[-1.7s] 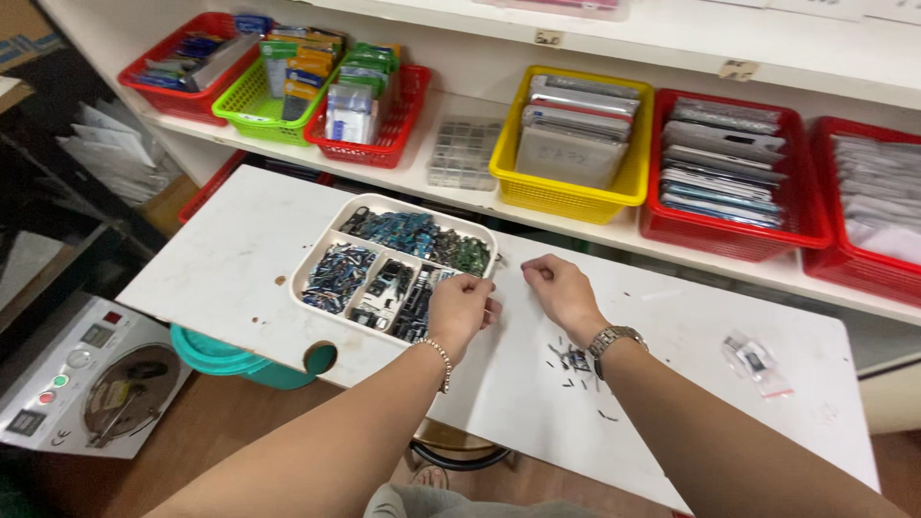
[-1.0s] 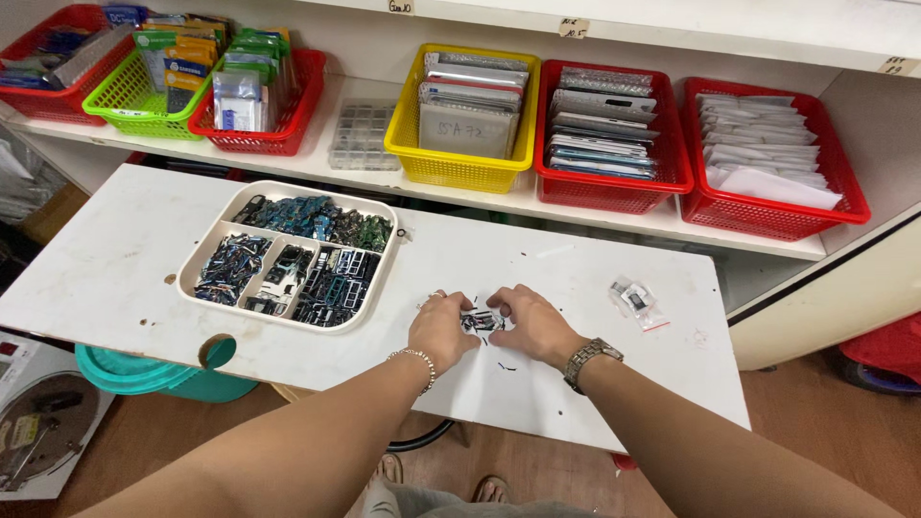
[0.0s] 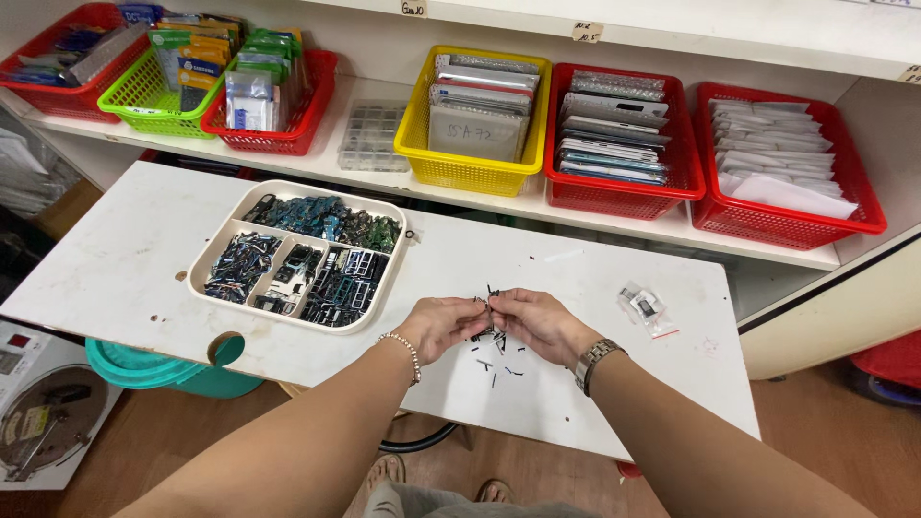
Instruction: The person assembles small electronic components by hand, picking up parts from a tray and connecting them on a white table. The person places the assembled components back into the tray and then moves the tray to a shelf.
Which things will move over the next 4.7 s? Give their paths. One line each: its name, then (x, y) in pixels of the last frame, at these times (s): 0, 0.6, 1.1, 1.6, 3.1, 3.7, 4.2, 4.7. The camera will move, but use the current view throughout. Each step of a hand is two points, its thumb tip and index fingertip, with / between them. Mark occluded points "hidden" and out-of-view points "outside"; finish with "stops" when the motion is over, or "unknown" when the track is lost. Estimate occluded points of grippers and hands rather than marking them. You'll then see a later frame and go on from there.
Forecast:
bunch of small dark components: (488, 307) (421, 277) (274, 250) (245, 253) hidden hidden hidden hidden
left hand: (479, 306)/(483, 309) (411, 280)/(416, 282) (269, 250)/(275, 252) (239, 261)/(238, 272) (486, 375)/(473, 335) (466, 322)/(468, 293) (471, 346)/(467, 299) (460, 329)/(462, 307)
right hand: (494, 300)/(495, 305) (424, 274)/(423, 280) (278, 243)/(279, 249) (256, 241)/(264, 249) (507, 316)/(512, 312) (511, 317)/(512, 307) (506, 368)/(512, 329) (478, 335)/(480, 302)

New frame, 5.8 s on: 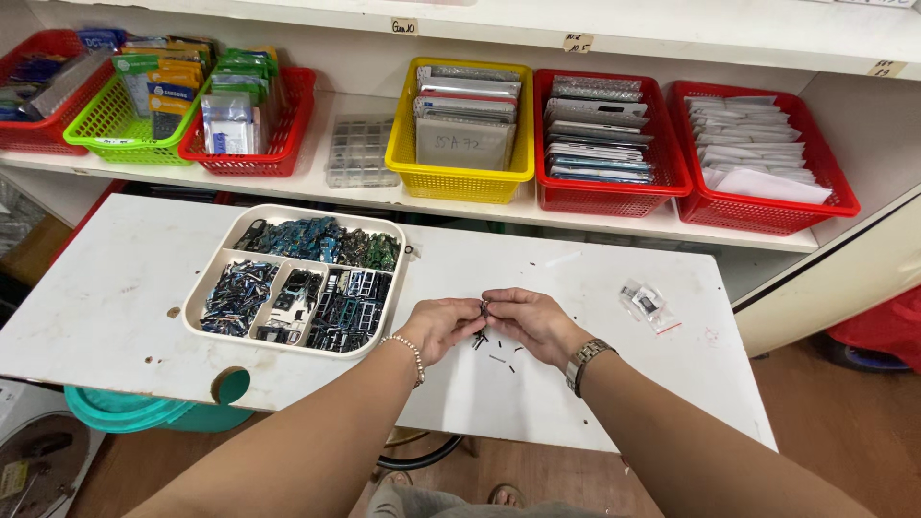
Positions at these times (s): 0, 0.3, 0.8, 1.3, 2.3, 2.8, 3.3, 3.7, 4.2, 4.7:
bunch of small dark components: (484, 308) (488, 310) (486, 311) (381, 270) (253, 289) hidden hidden hidden hidden hidden
left hand: (478, 309)/(481, 306) (480, 314)/(478, 309) (481, 312)/(480, 310) (380, 275)/(376, 269) (246, 307)/(247, 302) (360, 264)/(360, 261) (431, 298)/(431, 298) (453, 323)/(452, 312) (456, 331)/(453, 330) (452, 350)/(448, 331)
right hand: (495, 306)/(486, 299) (495, 305)/(485, 306) (493, 305)/(487, 308) (388, 273)/(383, 265) (259, 305)/(251, 288) (436, 283)/(444, 277) (470, 280)/(473, 290) (515, 299)/(516, 296) (490, 312)/(497, 311) (468, 337)/(477, 323)

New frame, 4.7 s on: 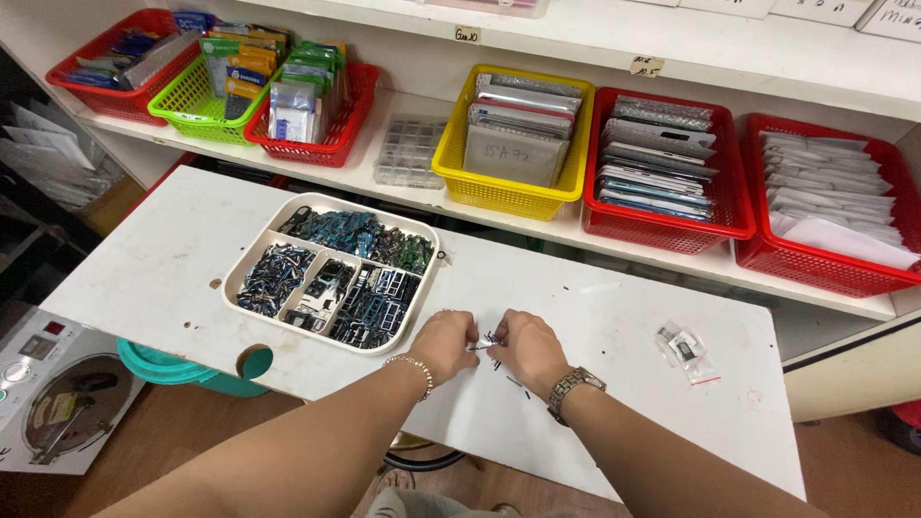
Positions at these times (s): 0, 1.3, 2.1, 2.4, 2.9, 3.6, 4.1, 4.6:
bunch of small dark components: (486, 342) (350, 275) (287, 252) (283, 258) (296, 258) hidden hidden hidden
left hand: (474, 363)/(472, 343) (344, 277)/(350, 281) (282, 247)/(283, 252) (279, 259)/(279, 257) (298, 268)/(295, 269) (312, 255)/(315, 259) (401, 269)/(400, 271) (472, 364)/(464, 354)
right hand: (491, 353)/(502, 339) (353, 268)/(351, 276) (289, 262)/(292, 263) (286, 262)/(288, 260) (300, 254)/(306, 255) (354, 253)/(361, 256) (434, 254)/(440, 250) (489, 345)/(492, 340)

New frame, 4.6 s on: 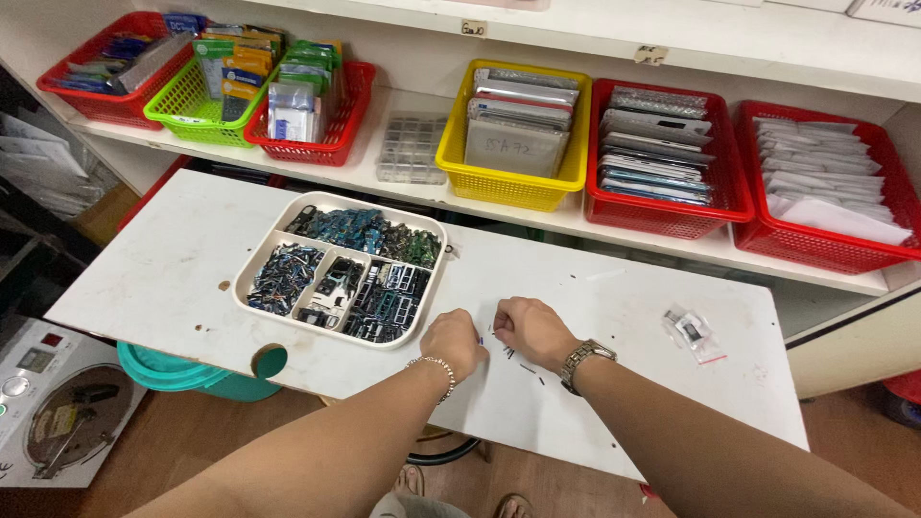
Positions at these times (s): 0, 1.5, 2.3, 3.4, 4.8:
bunch of small dark components: (509, 353) (505, 341) (506, 332) (373, 263) (338, 259)
left hand: (484, 356)/(475, 346) (501, 363)/(486, 333) (500, 345)/(495, 336) (366, 250)/(369, 251) (327, 271)/(334, 264)
right hand: (500, 335)/(502, 331) (517, 354)/(525, 329) (515, 344)/(519, 333) (371, 257)/(373, 266) (346, 253)/(357, 265)

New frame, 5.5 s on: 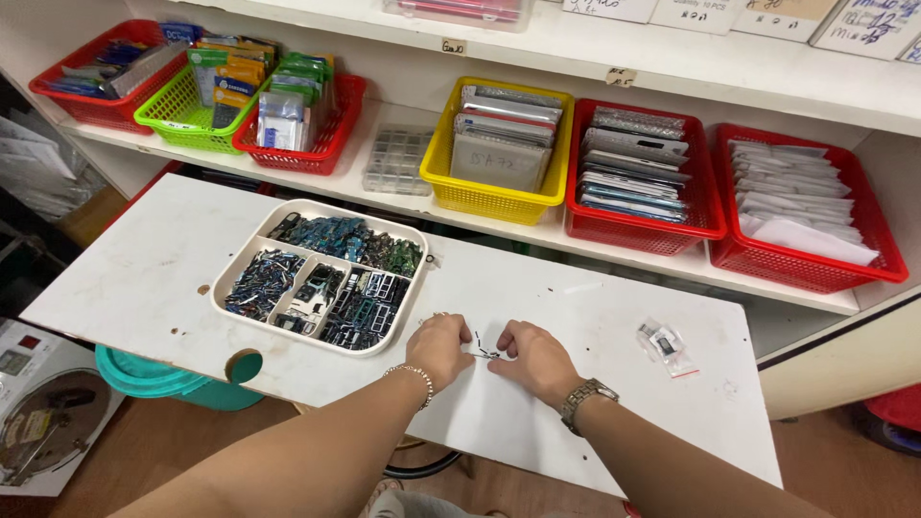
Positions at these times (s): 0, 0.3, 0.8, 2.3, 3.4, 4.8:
few thin dark components: (485, 350) (482, 351) (480, 342) (293, 282) hidden hidden
left hand: (470, 360)/(466, 342) (468, 363)/(467, 356) (472, 342)/(466, 347) (293, 288)/(293, 295) (438, 305)/(436, 306) (473, 341)/(468, 337)
right hand: (493, 368)/(505, 351) (497, 356)/(500, 354) (501, 341)/(507, 350) (294, 278)/(299, 275) (489, 312)/(493, 317) (492, 335)/(499, 336)

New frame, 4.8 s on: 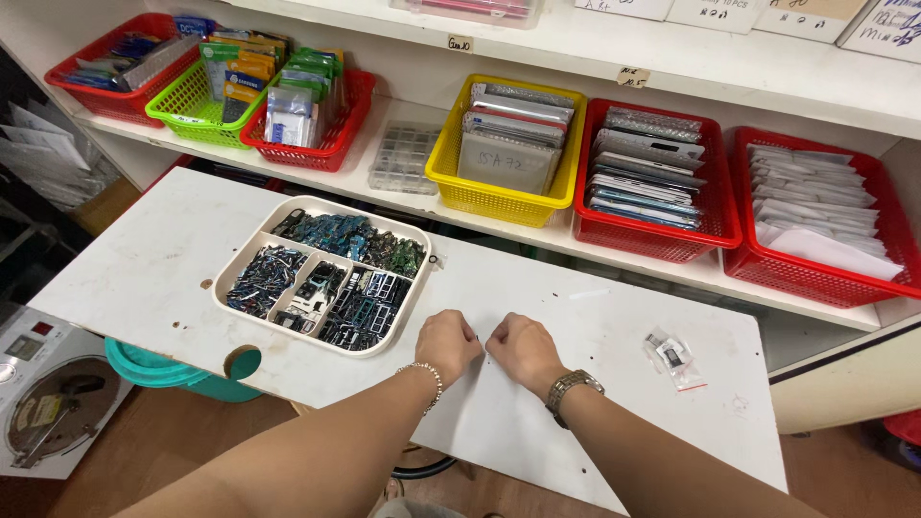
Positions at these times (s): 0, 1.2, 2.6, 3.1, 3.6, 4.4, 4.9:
left hand: (473, 346)/(467, 342) (454, 337)/(447, 350) (286, 276)/(287, 276) (284, 288)/(286, 291) (271, 276)/(275, 278) (282, 284)/(288, 286) (280, 279)/(286, 283)
right hand: (492, 342)/(499, 342) (474, 338)/(481, 335) (317, 270)/(323, 266) (330, 299)/(334, 303) (284, 277)/(292, 270) (320, 301)/(313, 299) (311, 298)/(315, 296)

